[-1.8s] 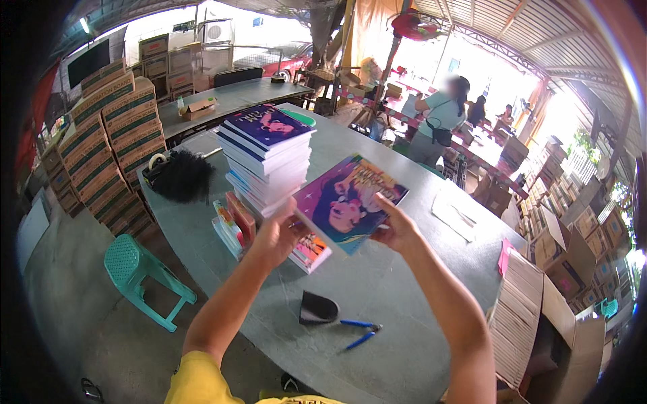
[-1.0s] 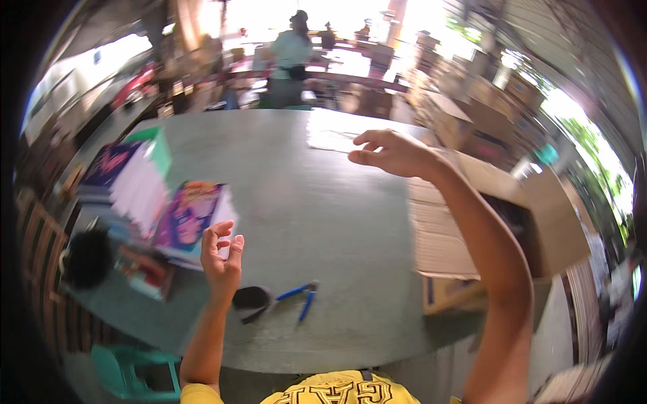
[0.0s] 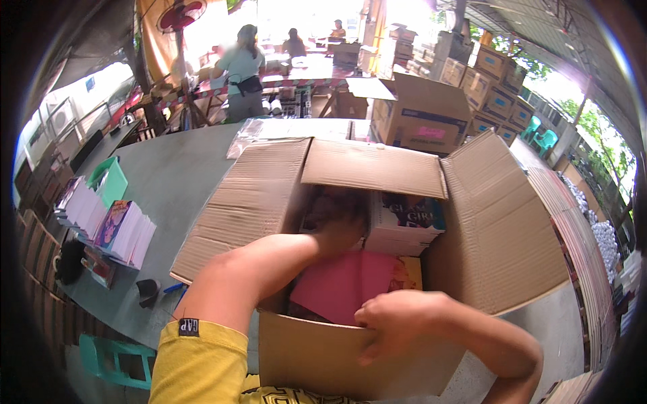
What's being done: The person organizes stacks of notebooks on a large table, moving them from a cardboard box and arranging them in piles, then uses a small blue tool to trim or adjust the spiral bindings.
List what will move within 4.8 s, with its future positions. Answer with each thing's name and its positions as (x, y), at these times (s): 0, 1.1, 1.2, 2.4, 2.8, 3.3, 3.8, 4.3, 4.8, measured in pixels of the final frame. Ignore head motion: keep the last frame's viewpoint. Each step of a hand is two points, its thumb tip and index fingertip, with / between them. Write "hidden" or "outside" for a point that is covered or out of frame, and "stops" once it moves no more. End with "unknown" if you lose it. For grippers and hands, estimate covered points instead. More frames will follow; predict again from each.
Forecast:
thick notebook bundle with purple and orange cartoon girl cover: (332, 210) (327, 214) (327, 213) (106, 223) (107, 217) (101, 218) stops
blue Glam Girl notebook bundle: (406, 214) (406, 214) (406, 214) (406, 214) (406, 214) (406, 214) (406, 214) (406, 214) (400, 201)
open cardboard box: (364, 258) (324, 247) (324, 247) (324, 247) (324, 247) (324, 247) (354, 268) (366, 246) (359, 258)
left hand: (349, 243)/(362, 220) (290, 201)/(290, 181) (269, 205)/(269, 186) (89, 242)/(97, 241) (104, 233)/(108, 236) (99, 229)/(98, 214) (345, 225)/(347, 219) (360, 108)/(365, 72) (388, 127)/(393, 105)
right hand: (367, 362)/(372, 325) (348, 200)/(326, 206) (347, 197)/(326, 204) (120, 192)/(126, 196) (120, 209)/(126, 195) (143, 188)/(152, 159) (380, 352)/(399, 328) (388, 234)/(372, 219) (394, 228)/(382, 210)

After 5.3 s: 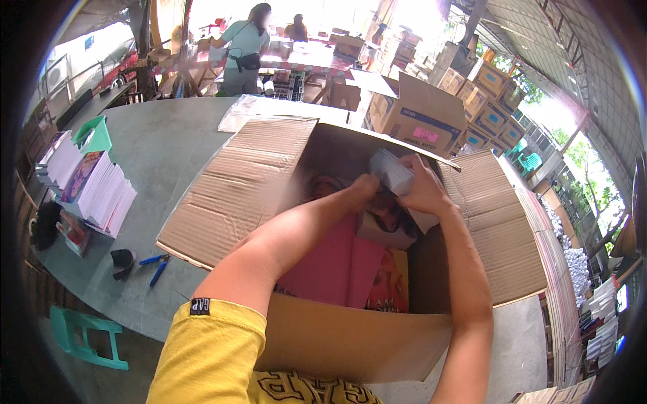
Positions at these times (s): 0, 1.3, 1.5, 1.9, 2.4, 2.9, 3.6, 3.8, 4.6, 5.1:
blue Glam Girl notebook bundle: (392, 174) (315, 167) (172, 170) (91, 154) (86, 161) stops
blue Glam Girl notebook bundle: (389, 222) (389, 222) (389, 222) (389, 222) (389, 222) (389, 222) (389, 222) (389, 222) (405, 216) (406, 217)
open cardboard box: (364, 242) (364, 242) (364, 242) (364, 242) (364, 242) (364, 242) (383, 248) (376, 249) (389, 248) (391, 253)
left hand: (396, 193)/(391, 190) (207, 159)/(238, 171) (116, 181)/(141, 181) (63, 164)/(71, 167) (69, 176)/(60, 181) (304, 224)/(310, 198) (380, 217)/(377, 227) (372, 220)/(368, 231) (407, 207)/(401, 215) (404, 224)/(406, 224)
right hand: (406, 201)/(410, 163) (403, 136)/(362, 136) (211, 110)/(210, 112) (105, 119)/(110, 132) (107, 132)/(135, 145) (356, 252)/(387, 265) (399, 340)/(417, 322) (401, 339)/(417, 321) (398, 340)/(417, 322) (398, 329)/(415, 316)

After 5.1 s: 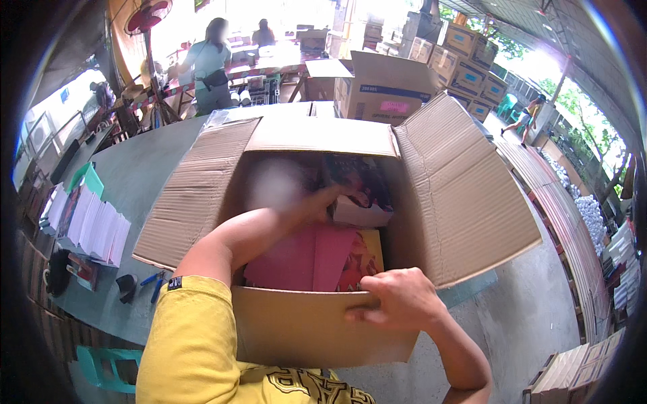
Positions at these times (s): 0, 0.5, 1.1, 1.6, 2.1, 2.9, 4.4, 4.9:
blue Glam Girl notebook bundle: (360, 192) (259, 165) (114, 285) (52, 201) (63, 205) stops
multicolored Glam Girl notebook bundle: hidden hidden hidden hidden hidden (240, 231) (245, 248) (246, 232)
open cardboard box: (323, 232) (255, 277) (255, 277) (255, 277) (308, 219) (308, 231) (297, 222) (301, 225)
pink paper sheet: (303, 259) (303, 259) (303, 259) (303, 259) (303, 259) (319, 246) (293, 188) (293, 188)
left hand: (358, 200)/(363, 199) (239, 188)/(273, 181) (85, 269)/(105, 267) (48, 218)/(54, 218) (53, 232)/(51, 222) (258, 316)/(258, 282) (242, 307)/(256, 295) (243, 308)/(255, 297)
right hand: (353, 313)/(378, 296) (429, 167)/(358, 180) (109, 266)/(125, 259) unknown

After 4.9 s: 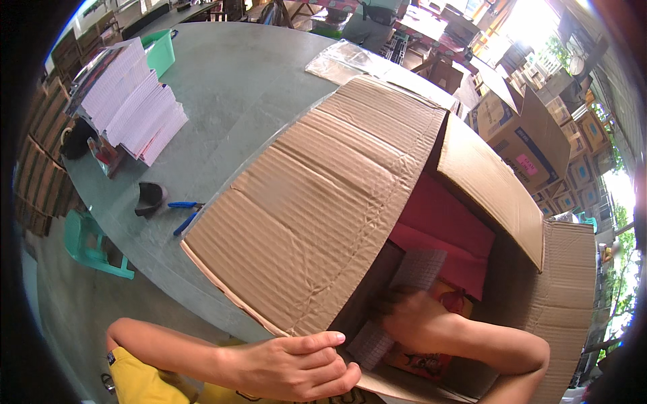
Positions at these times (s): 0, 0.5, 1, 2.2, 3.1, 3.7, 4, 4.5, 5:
multicolored Glam Girl notebook bundle: (397, 303) (399, 288) (383, 327) (400, 302) (487, 313) (147, 121) (178, 122) (180, 137) (180, 137)
black scoop-shaped holder: (150, 199) (150, 199) (150, 199) (150, 199) (150, 199) (150, 199) (169, 204) hidden hidden
blue-handled cutting pliers: (187, 213) (187, 213) (187, 213) (187, 213) (187, 213) (187, 213) (198, 214) (189, 227) (189, 227)
left hand: (332, 375)/(355, 371) (352, 369)/(358, 350) (394, 279)/(411, 253) (399, 355)/(358, 343) outside/(470, 350) (137, 115)/(169, 123) (184, 217)/(181, 191) (166, 207)/(161, 195) (259, 352)/(286, 330)
right hand: (388, 327)/(382, 317) (391, 327)/(386, 316) (358, 312)/(349, 296) (388, 326)/(377, 302) (529, 278)/(492, 287) (210, 75)/(212, 81) (203, 105)/(211, 108) (210, 96)/(227, 89) outside/(450, 375)

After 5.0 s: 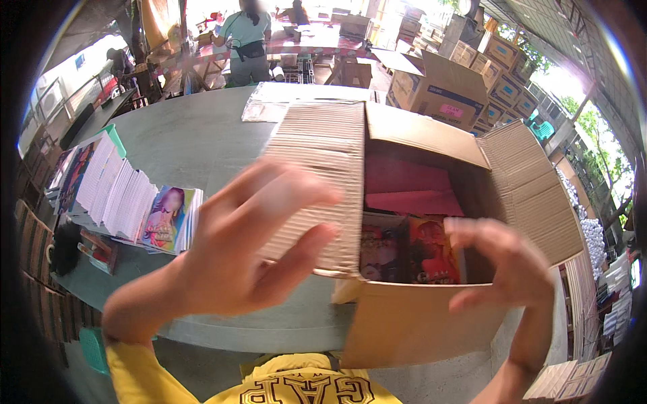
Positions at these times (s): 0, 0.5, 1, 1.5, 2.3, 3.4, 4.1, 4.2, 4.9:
multicolored Glam Girl notebook bundle: (382, 250) (382, 250) (381, 260) (390, 259) (394, 257) (450, 227) (123, 319) (127, 329) (134, 185)
open cardboard box: (420, 227) (433, 229) (444, 224) (437, 221) (433, 221) (409, 228) (429, 195) stops
left hand: (326, 230)/(333, 196) (354, 252)/(339, 250) (358, 258)/(336, 254) (374, 258)/(363, 272) (379, 253)/(369, 271) (419, 239)/(393, 229) (114, 268)/(112, 239) (121, 297)/(122, 277) (130, 210)/(127, 186)
right hand: (445, 295)/(453, 241) (455, 312)/(475, 297) (474, 296)/(482, 297) (477, 293)/(484, 296) (473, 293)/(479, 294) (459, 311)/(478, 294) (246, 371)/(275, 302) (209, 357)/(210, 281) (170, 231)/(174, 224)

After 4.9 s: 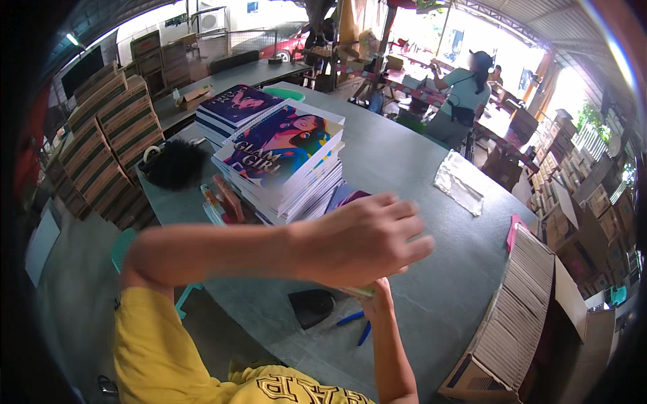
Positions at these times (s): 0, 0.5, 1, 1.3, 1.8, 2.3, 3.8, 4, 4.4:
multicolored Glam Girl notebook bundle: (354, 207) (350, 237) (332, 243) stops
teal plastic stool: (125, 250) (125, 250) (125, 250) (125, 250) (134, 264) (154, 285) (188, 307) (188, 307) hidden
pack of small colorful notebooks: (220, 202) (220, 202) (220, 202) (220, 202) (220, 202) (220, 202) (220, 202) (223, 214) (234, 232)
left hand: (392, 267)/(414, 245) (280, 292)/(285, 272) (211, 300)/(210, 288) (151, 269)/(161, 272) (135, 272)/(142, 275) (152, 295)/(159, 296) (201, 222)/(196, 198) (209, 219)/(212, 189) (214, 233)/(222, 210)
right hand: (362, 274)/(357, 262) (359, 262)/(352, 257) (381, 255)/(382, 275) (260, 298)/(274, 301) (229, 307)/(235, 274) (218, 299)/(226, 270) (213, 296)/(225, 273) (225, 292)/(244, 279) (230, 284)/(246, 279)

